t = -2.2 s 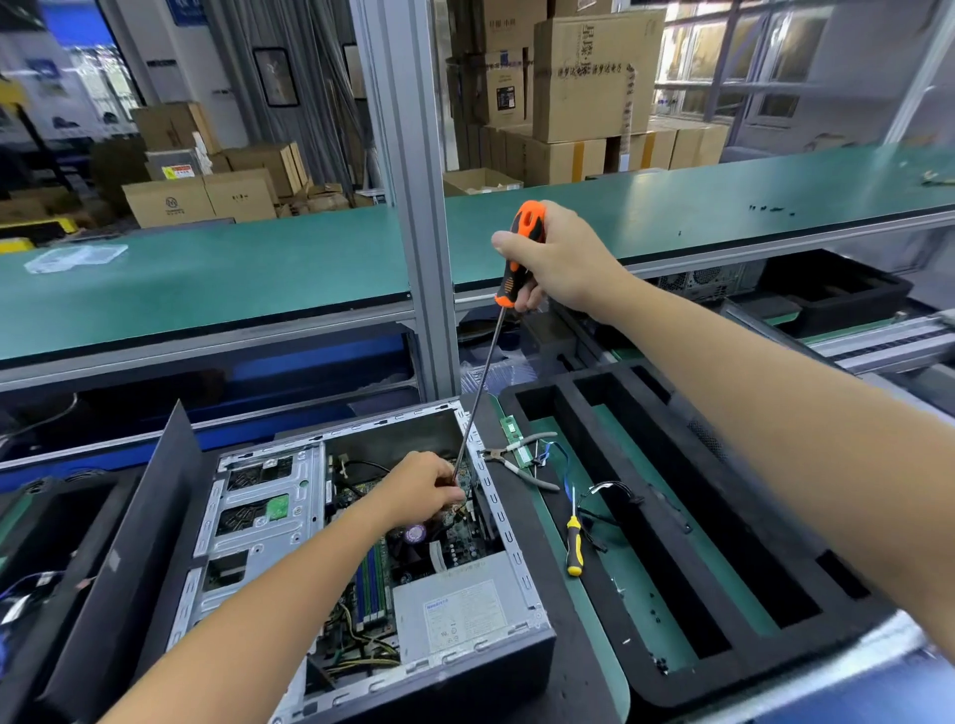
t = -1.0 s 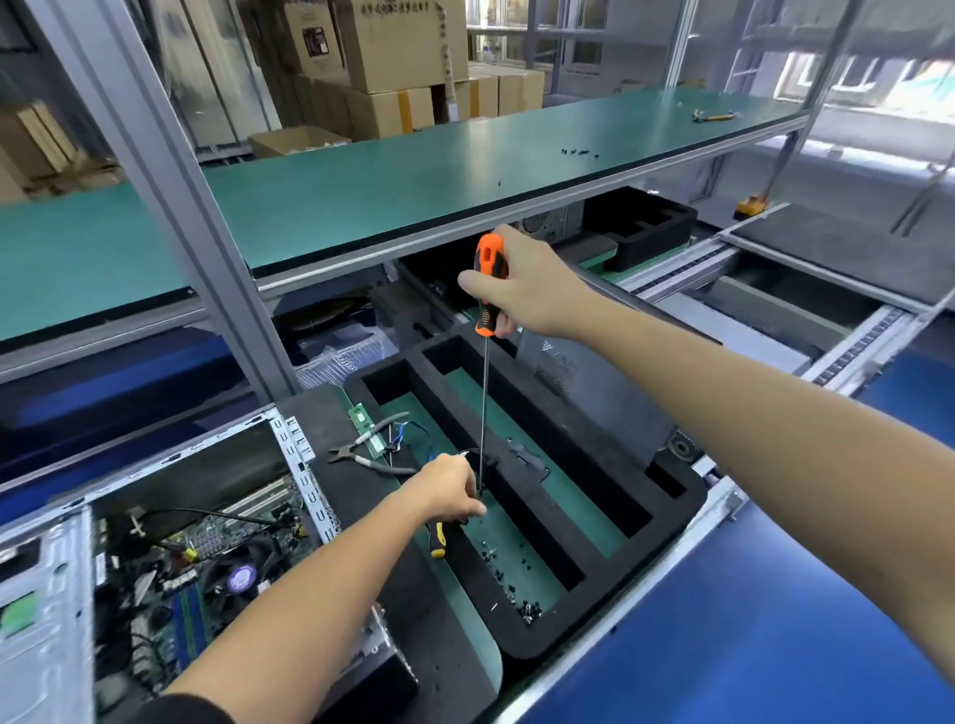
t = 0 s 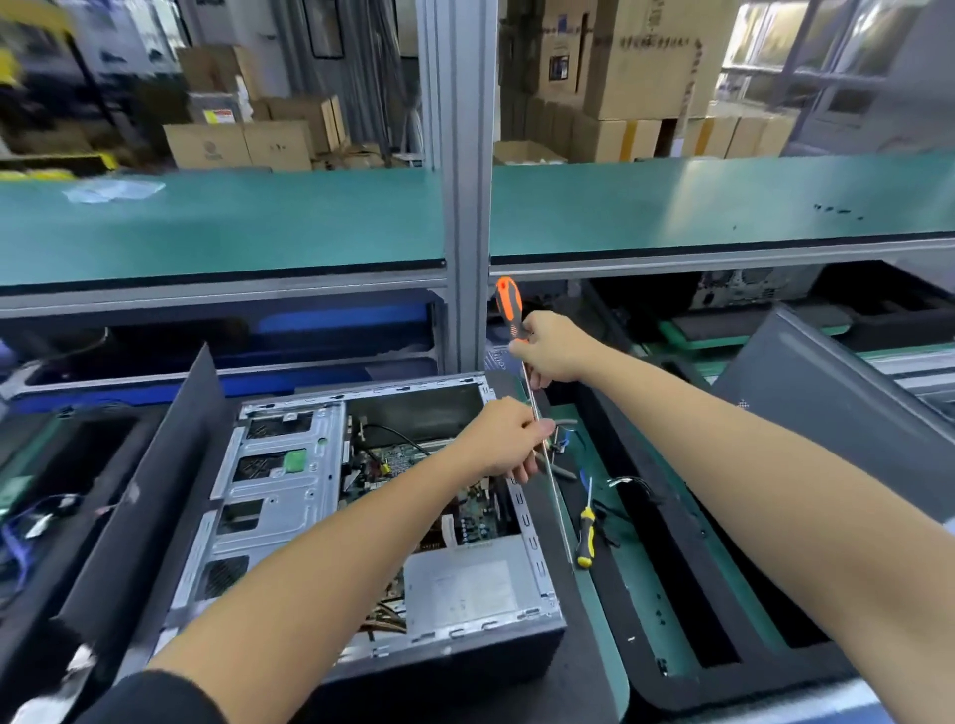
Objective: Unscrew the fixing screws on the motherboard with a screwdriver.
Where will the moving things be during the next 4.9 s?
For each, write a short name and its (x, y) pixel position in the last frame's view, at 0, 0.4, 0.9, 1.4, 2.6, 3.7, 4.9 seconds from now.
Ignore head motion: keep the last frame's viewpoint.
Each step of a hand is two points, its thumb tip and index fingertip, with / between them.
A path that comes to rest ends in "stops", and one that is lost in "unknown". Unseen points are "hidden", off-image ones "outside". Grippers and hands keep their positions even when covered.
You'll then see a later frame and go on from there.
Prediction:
long screwdriver with orange and black handle: (527, 376) (517, 396) (457, 311) (360, 325) (382, 339) stops
left hand: (546, 419)/(533, 449) (515, 410)/(510, 424) (467, 383)/(468, 396) (360, 435)/(376, 435) (398, 435)/(395, 439) (401, 470)/(403, 461) (412, 470)/(407, 464)
right hand: (513, 340)/(521, 345) (507, 370)/(518, 379) (445, 265)/(451, 274) (344, 306)/(353, 295) (370, 324)/(374, 310) (379, 325)/(382, 310) (364, 301)/(389, 307)

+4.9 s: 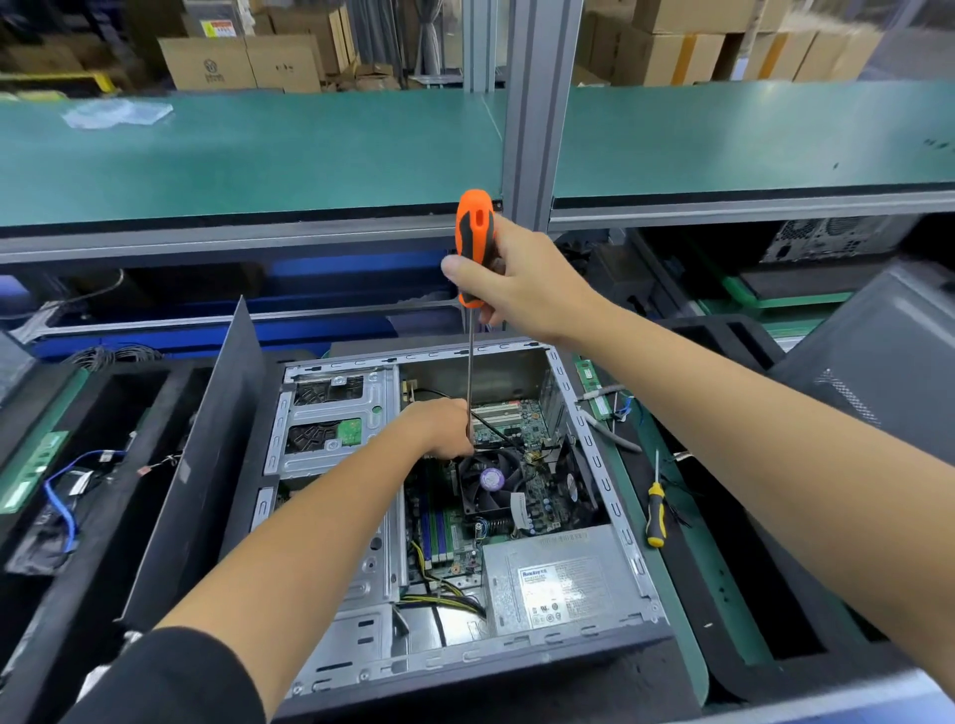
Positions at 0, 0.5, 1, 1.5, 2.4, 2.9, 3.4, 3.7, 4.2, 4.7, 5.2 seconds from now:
left hand: (473, 442)/(465, 435) (492, 488)/(457, 455) (490, 487)/(456, 455) (485, 488)/(457, 459) (486, 484)/(452, 463) (487, 485)/(451, 462) (486, 486)/(450, 462) (488, 484)/(452, 464) (487, 487)/(453, 467) (486, 486)/(456, 458) (486, 488)/(459, 459)
right hand: (448, 256)/(474, 264) (430, 229)/(452, 228) (415, 223)/(475, 233) (448, 252)/(469, 256) (453, 226)/(482, 233) (466, 276)/(432, 253) (429, 260)/(437, 246) (458, 273)/(428, 255) (430, 256)/(442, 249) (417, 232)/(465, 243) (458, 259)/(441, 232)

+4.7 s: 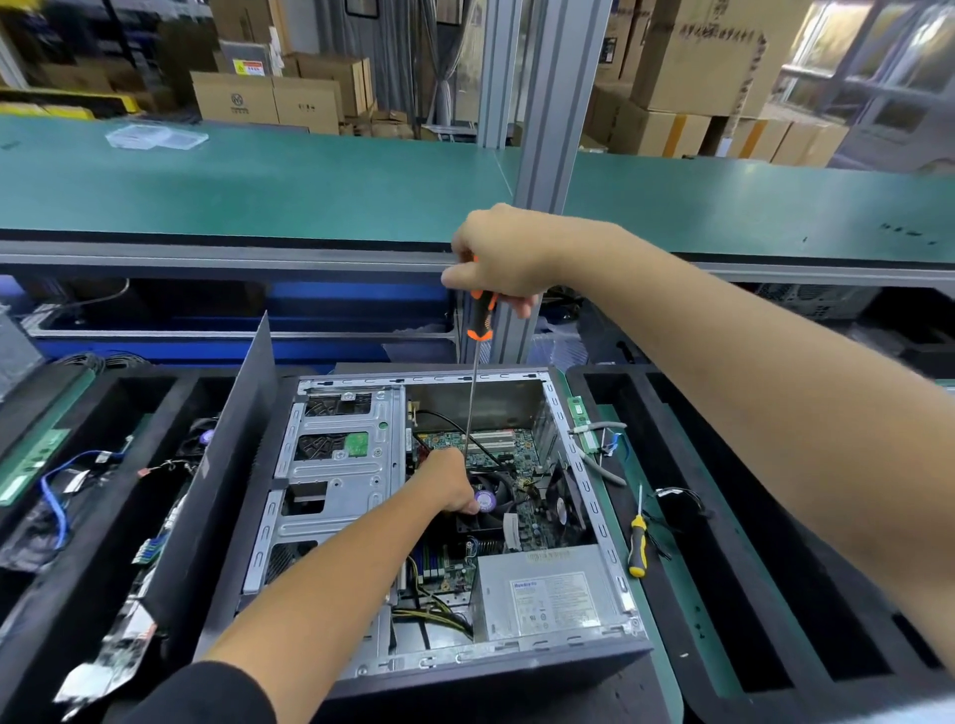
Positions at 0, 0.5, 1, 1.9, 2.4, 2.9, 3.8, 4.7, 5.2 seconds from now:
long screwdriver with orange and black handle: (479, 342) (483, 338) (480, 342) (483, 336) (475, 332) (502, 306) (522, 330) stops
left hand: (480, 506)/(453, 478) (480, 507)/(455, 478) (480, 507)/(455, 480) (481, 504)/(456, 482) (479, 508)/(458, 489) (479, 507)/(458, 482) (501, 464)/(491, 461) (505, 461)/(489, 476) (504, 500)/(494, 477)
right hand: (445, 266)/(485, 278) (478, 292)/(465, 268) (471, 290)/(459, 274) (459, 251)/(483, 256) (456, 280)/(477, 257) (485, 227)/(507, 219) (516, 256)/(537, 250) (520, 275)/(544, 261) (506, 264)/(539, 255)

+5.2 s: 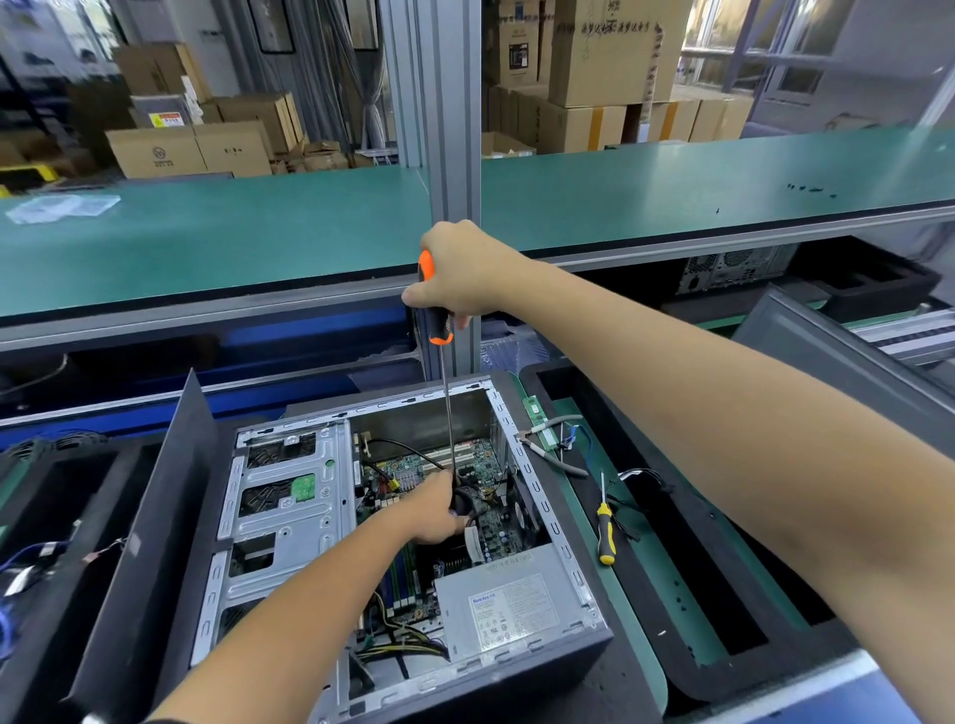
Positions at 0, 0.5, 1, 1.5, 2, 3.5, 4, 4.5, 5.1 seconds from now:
right hand: (409, 286)/(438, 273) (428, 291)/(448, 274) (421, 300)/(435, 300) (404, 289)/(443, 290) (399, 297)/(426, 297) (390, 274)/(440, 287) (412, 306)/(398, 294) (406, 307)/(401, 298) (401, 301)/(412, 293)

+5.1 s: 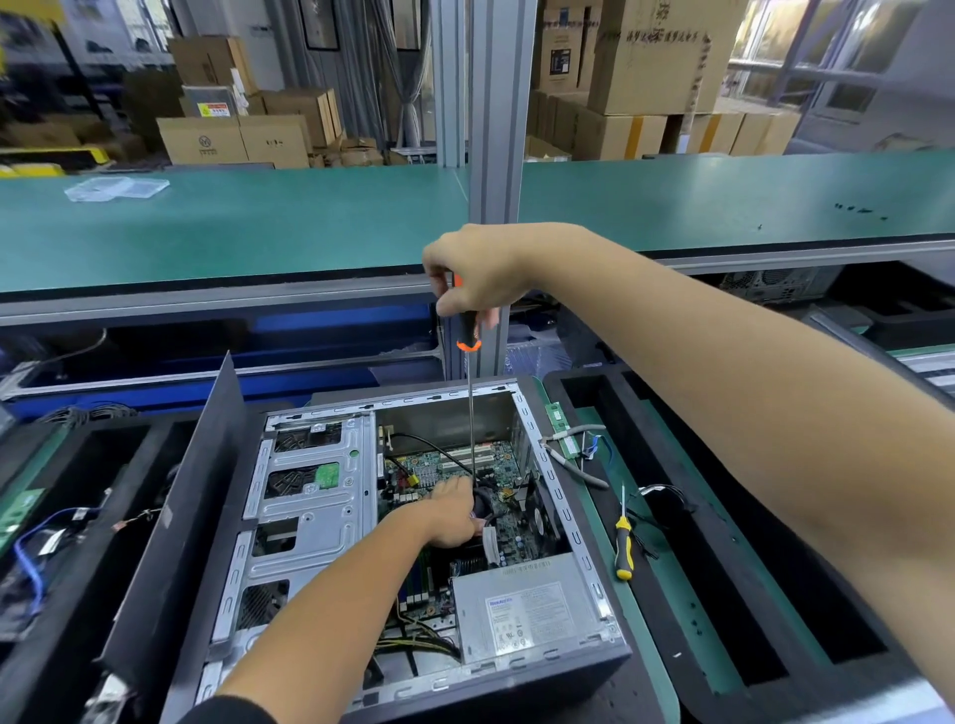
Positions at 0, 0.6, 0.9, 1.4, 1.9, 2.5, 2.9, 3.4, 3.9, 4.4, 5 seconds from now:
right hand: (439, 298)/(451, 291) (437, 284)/(468, 290) (459, 300)/(448, 284) (445, 287)/(475, 295) (406, 294)/(446, 282) (471, 310)/(452, 286) (437, 262)/(456, 272) (458, 313)/(448, 310) (450, 284)/(488, 296) (429, 299)/(464, 290) (436, 305)/(444, 292)

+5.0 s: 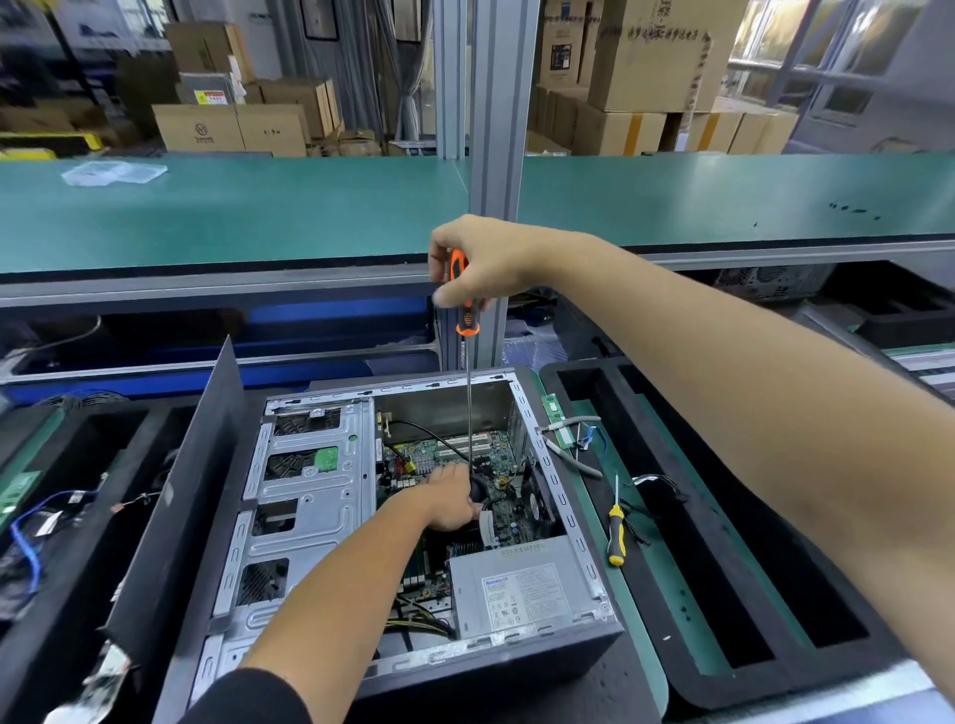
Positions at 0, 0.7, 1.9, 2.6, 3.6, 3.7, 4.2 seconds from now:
long screwdriver with orange and black handle: (467, 337) (471, 337) (430, 359) (430, 379) (441, 380) stops
left hand: (478, 501)/(464, 477) (476, 501)/(464, 473) (452, 528)/(437, 510) (451, 532)/(446, 522) stops
right hand: (438, 290)/(446, 277) (446, 287)/(447, 262) (399, 295)/(408, 285) (398, 322)/(407, 314) (407, 323)/(413, 317) stops

